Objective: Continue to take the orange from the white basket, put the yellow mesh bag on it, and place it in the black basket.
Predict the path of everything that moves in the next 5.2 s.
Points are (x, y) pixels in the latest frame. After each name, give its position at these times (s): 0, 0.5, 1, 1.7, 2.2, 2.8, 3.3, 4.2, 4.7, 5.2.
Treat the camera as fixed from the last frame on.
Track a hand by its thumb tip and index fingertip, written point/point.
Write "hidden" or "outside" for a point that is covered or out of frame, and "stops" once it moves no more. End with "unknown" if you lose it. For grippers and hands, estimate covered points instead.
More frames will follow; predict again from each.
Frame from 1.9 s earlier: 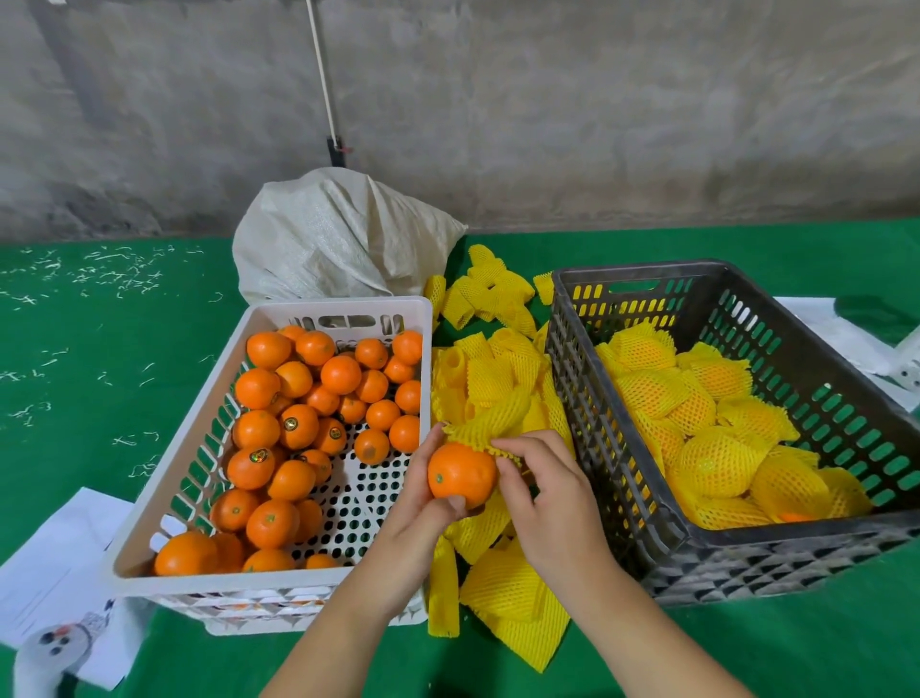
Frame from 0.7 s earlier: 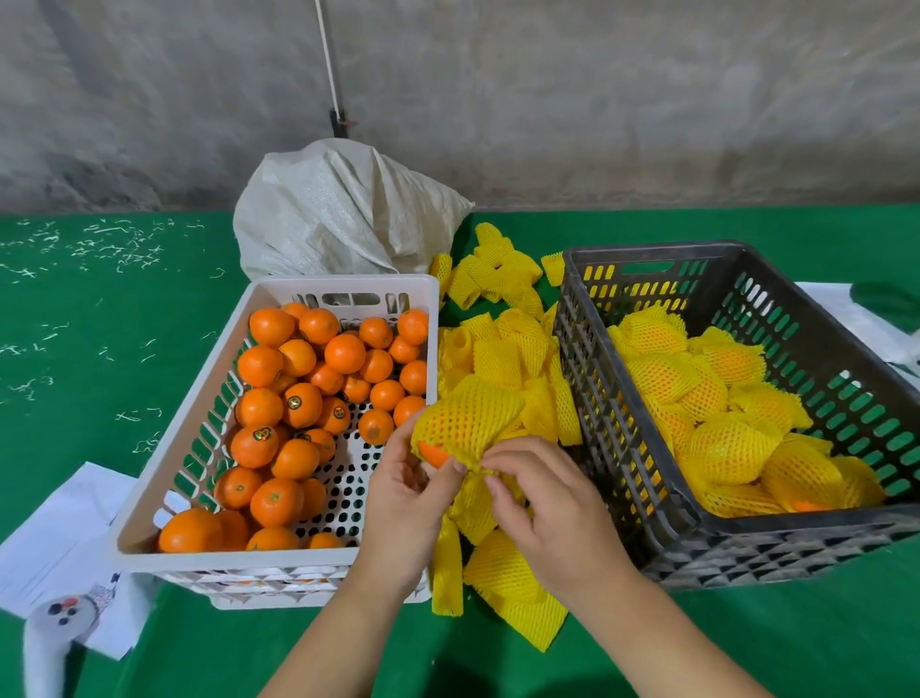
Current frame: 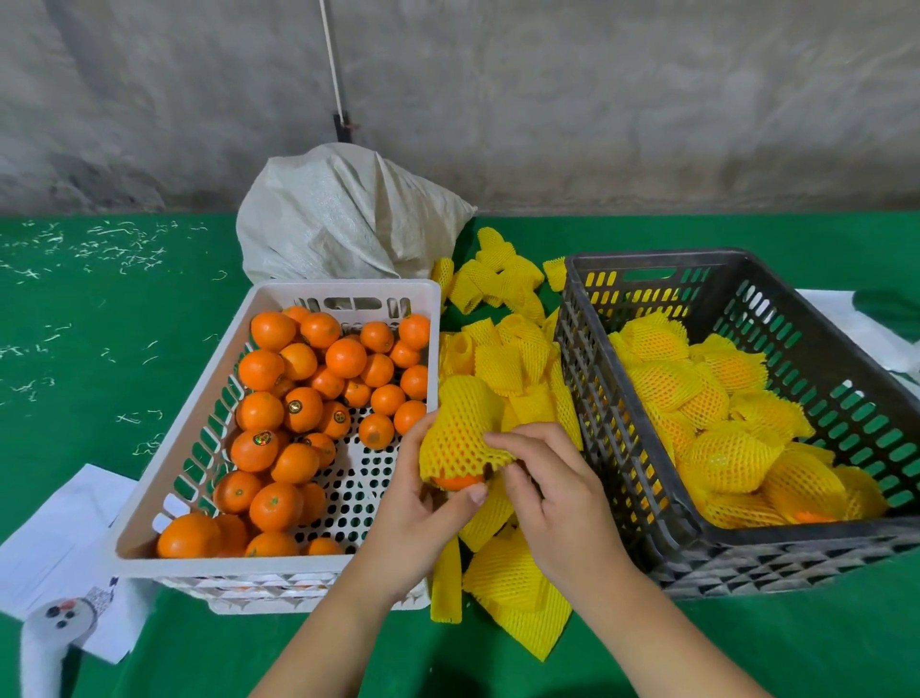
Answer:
orange: (460, 456) (487, 467) (496, 472) (768, 377) hidden hidden hidden hidden (800, 491) (800, 491)
yellow mesh sleeve: (466, 429) (489, 450) (491, 469) (725, 376) (718, 459) hidden hidden (795, 480) stops
orange: (375, 430) (375, 430) (375, 430) (375, 430) (375, 430) (375, 430) (391, 440) (444, 473) (448, 481) (449, 473)
yellow mesh sleeve: (486, 515) (486, 515) (486, 515) (486, 515) (486, 515) (486, 515) (481, 502) (455, 429) (487, 430) (482, 421)
left hand: (486, 478)/(452, 413) (510, 499)/(465, 419) (513, 510)/(466, 428) (464, 488)/(446, 448) (489, 497)/(473, 466) (389, 458)/(391, 424) (381, 476)/(381, 414) (464, 484)/(461, 445) (469, 485)/(477, 456) (479, 480)/(455, 438)
right hand: (506, 463)/(491, 429) (518, 520)/(530, 476) (546, 533)/(540, 504) (716, 414)/(752, 348) (727, 476)/(693, 459) (500, 477)/(497, 453) (487, 509)/(486, 485) (463, 419)/(458, 417) (471, 479)/(468, 445) (503, 436)/(500, 421)

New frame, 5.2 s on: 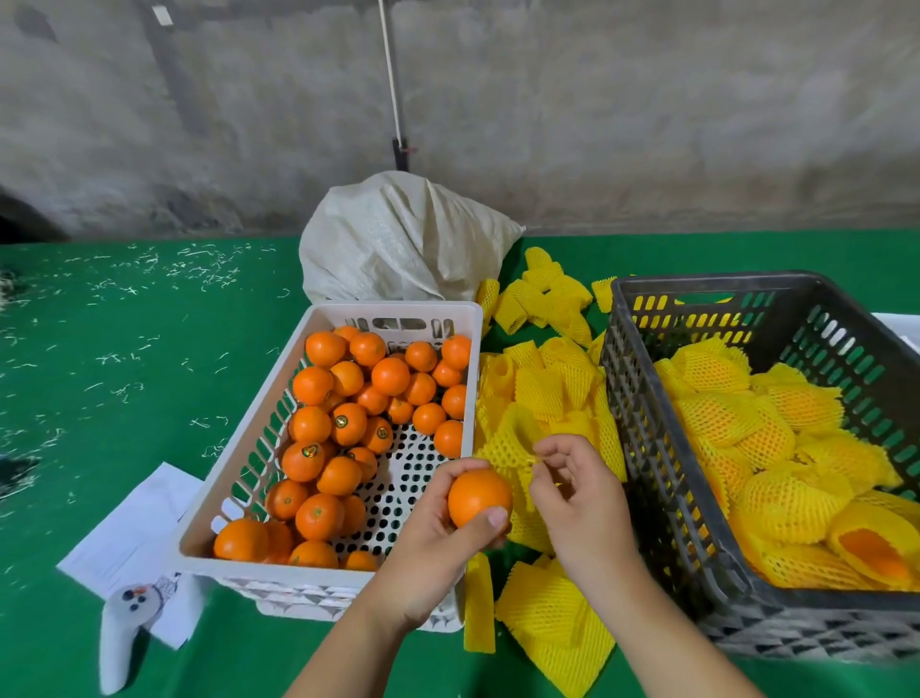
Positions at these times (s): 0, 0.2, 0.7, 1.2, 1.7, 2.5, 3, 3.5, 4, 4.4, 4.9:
orange: (479, 499) (469, 493) (484, 498) (479, 489) (476, 477) (486, 490) (522, 492) (755, 481) hidden hidden hidden
yellow mesh sleeve: (515, 449) (508, 442) (512, 445) (496, 440) (479, 459) (487, 480) (523, 482) (751, 475) (768, 551) stops
left hand: (507, 510)/(487, 464) (499, 499)/(464, 447) (510, 523)/(483, 452) (489, 508)/(488, 459) (490, 508)/(468, 466) (494, 511)/(457, 450) (505, 522)/(493, 470) (494, 530)/(501, 490) (471, 505)/(479, 478) (443, 451)/(451, 442) (452, 453)/(452, 418)
right hand: (535, 467)/(532, 451) (523, 479)/(508, 464) (526, 485)/(521, 485) (509, 487)/(491, 456) (500, 511)/(497, 456) (455, 514)/(498, 438) (491, 528)/(546, 448) (742, 468)/(752, 426) (771, 441)/(752, 429) (549, 474)/(538, 451) (548, 434)/(545, 417)

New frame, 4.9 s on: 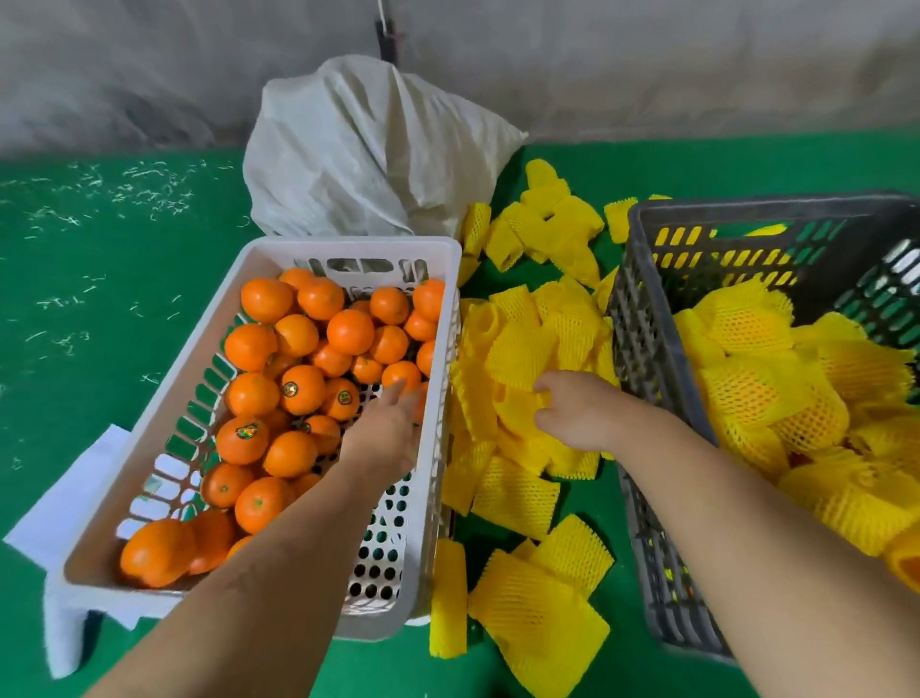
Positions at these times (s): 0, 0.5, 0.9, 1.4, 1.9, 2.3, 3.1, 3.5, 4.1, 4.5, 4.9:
orange: (421, 403) (406, 404) (498, 394) (494, 385) (459, 411) (492, 514) (489, 443) (458, 451) (466, 480) (465, 366) (461, 372)
yellow mesh sleeve: (520, 354) (512, 361) (513, 357) (496, 321) (490, 354) (517, 427) (550, 339) (502, 256) (512, 284) (484, 241) (475, 299)
left hand: (422, 428)/(423, 384) (421, 398)/(398, 389) (518, 405)/(504, 355) (523, 401)/(485, 341) (489, 430)/(457, 355) (527, 570)/(493, 455) (543, 562)/(455, 366) (602, 624)/(362, 339) unknown
right hand: (536, 411)/(534, 386) (528, 399)/(516, 357) (531, 360)/(529, 345) (517, 346)/(511, 324) (506, 408)/(496, 395) (548, 469)/(536, 456) (605, 488)/(585, 452) (722, 562)/(626, 476) unknown

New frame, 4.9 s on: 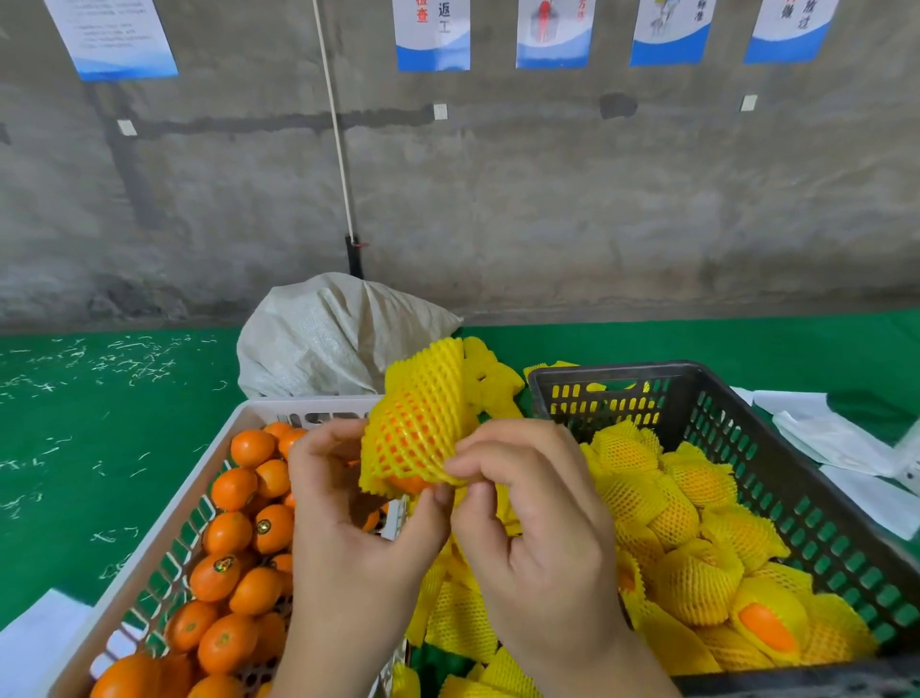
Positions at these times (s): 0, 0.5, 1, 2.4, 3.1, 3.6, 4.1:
orange: (414, 446) (393, 442) (497, 483) (656, 442) stops
yellow mesh sleeve: (420, 417) (395, 437) (497, 472) (659, 431) stops
orange: (272, 693) (272, 693) hidden hidden hidden (352, 538) (408, 578)
yellow mesh sleeve: hidden hidden hidden (464, 520) (458, 519) (474, 530) (432, 534)
left hand: (445, 498)/(377, 434) (436, 492)/(339, 399) (471, 535)/(430, 447) (338, 672)/(343, 615) unknown
right hand: (484, 463)/(461, 454) (450, 507)/(451, 473) (470, 510)/(520, 436) (471, 578)/(461, 548) (453, 523)/(444, 497) (483, 521)/(477, 493) (431, 560)/(441, 567)

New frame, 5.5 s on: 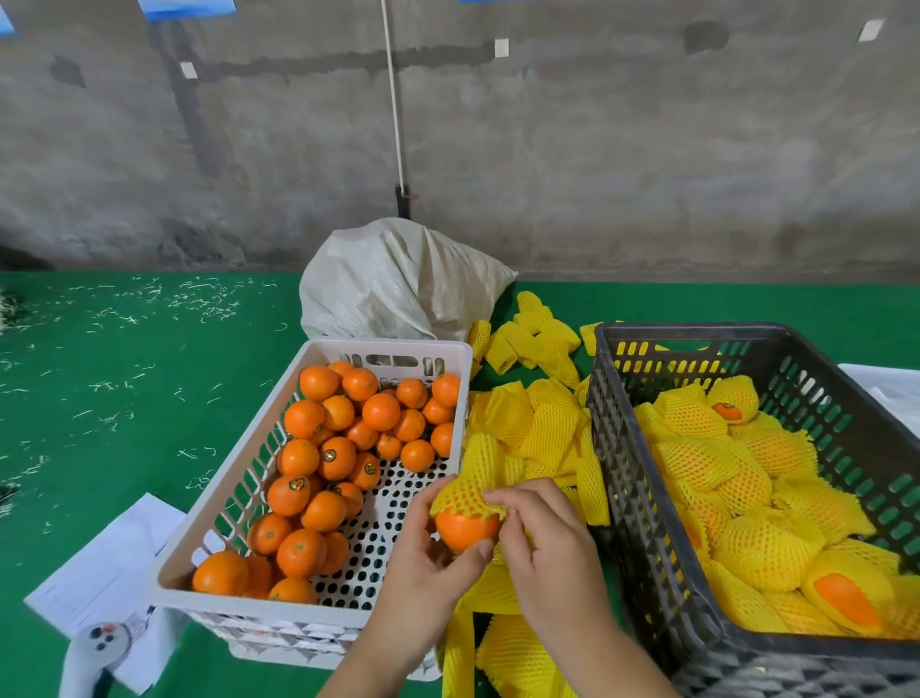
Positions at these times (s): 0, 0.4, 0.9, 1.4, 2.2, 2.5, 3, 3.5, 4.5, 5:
orange: (467, 521) (466, 524) (463, 522) (465, 517) (465, 509) (541, 509) hidden hidden hidden hidden
yellow mesh sleeve: (471, 479) (470, 488) (468, 503) (463, 502) (466, 505) (541, 500) hidden hidden hidden hidden
orange: (417, 455) (417, 455) (417, 455) (417, 455) (417, 455) (417, 455) (417, 455) (417, 455) (427, 469) (438, 443)
yellow mesh sleeve: (507, 413) (507, 413) (507, 413) (507, 413) (507, 413) (507, 413) (507, 413) (507, 413) (485, 389) (483, 395)
left hand: (494, 545)/(462, 481) (482, 524)/(454, 481) (490, 544)/(455, 501) (486, 544)/(459, 485) (477, 538)/(449, 480) (503, 552)/(471, 476) (460, 535)/(459, 493) (415, 473)/(418, 464) (428, 483)/(432, 450) (457, 458)/(437, 418)
right hand: (511, 508)/(488, 488) (505, 514)/(491, 482) (498, 540)/(490, 509) (504, 520)/(498, 491) (503, 499)/(520, 463) (514, 512)/(575, 453) (583, 415)/(635, 380) (514, 511)/(507, 467) (481, 392)/(495, 415) (480, 416)/(487, 412)

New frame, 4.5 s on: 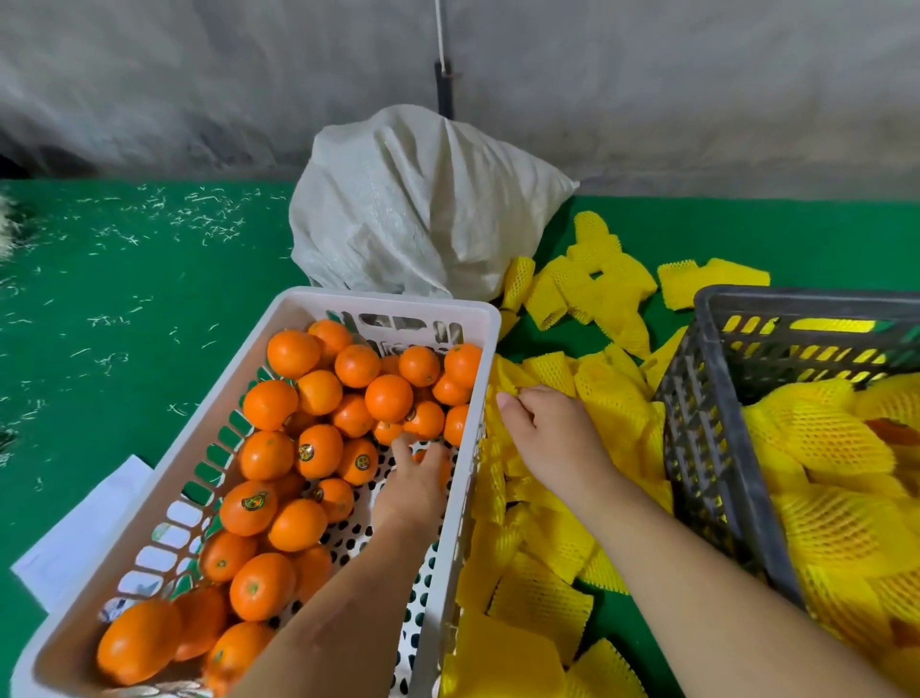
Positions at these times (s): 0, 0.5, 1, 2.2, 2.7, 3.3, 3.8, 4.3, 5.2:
orange: (436, 465) (419, 515) outside (432, 684) (455, 674) outside outside outside hidden
yellow mesh sleeve: (512, 389) (499, 429) (566, 598) (453, 617) (466, 617) (437, 675) outside (911, 679) hidden
left hand: (435, 485)/(443, 442) (443, 558)/(422, 468) outside/(543, 605) outside/(422, 634) outside/(434, 666) outside/(445, 634) outside/(464, 665) outside/(475, 650) (396, 563)/(400, 545)
right hand: (505, 393)/(523, 433) (491, 475)/(503, 465) (526, 670)/(500, 646) outside outside outside outside/(489, 641) outside (501, 673)/(495, 631)

